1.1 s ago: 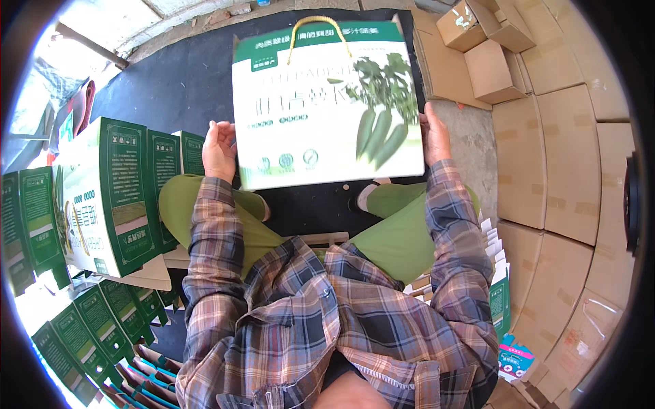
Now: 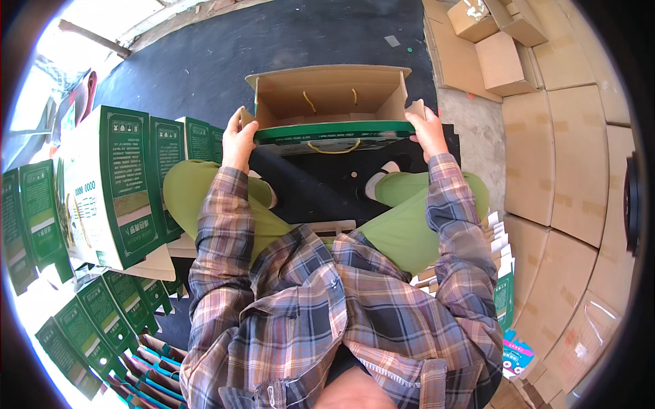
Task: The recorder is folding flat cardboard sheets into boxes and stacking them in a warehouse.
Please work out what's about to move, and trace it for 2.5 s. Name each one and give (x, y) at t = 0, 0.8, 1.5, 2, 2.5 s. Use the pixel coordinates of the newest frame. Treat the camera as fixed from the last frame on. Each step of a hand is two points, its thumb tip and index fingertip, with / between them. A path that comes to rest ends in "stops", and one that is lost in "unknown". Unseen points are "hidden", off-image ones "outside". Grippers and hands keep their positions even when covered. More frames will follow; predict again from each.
left hand: (255, 119)/(244, 108) (286, 137)/(268, 103) (294, 143)/(294, 108) (291, 146)/(296, 110) (302, 142)/(299, 106)
right hand: (407, 109)/(409, 106) (395, 112)/(393, 102) (386, 138)/(386, 103) (388, 135)/(385, 107) (384, 136)/(381, 101)

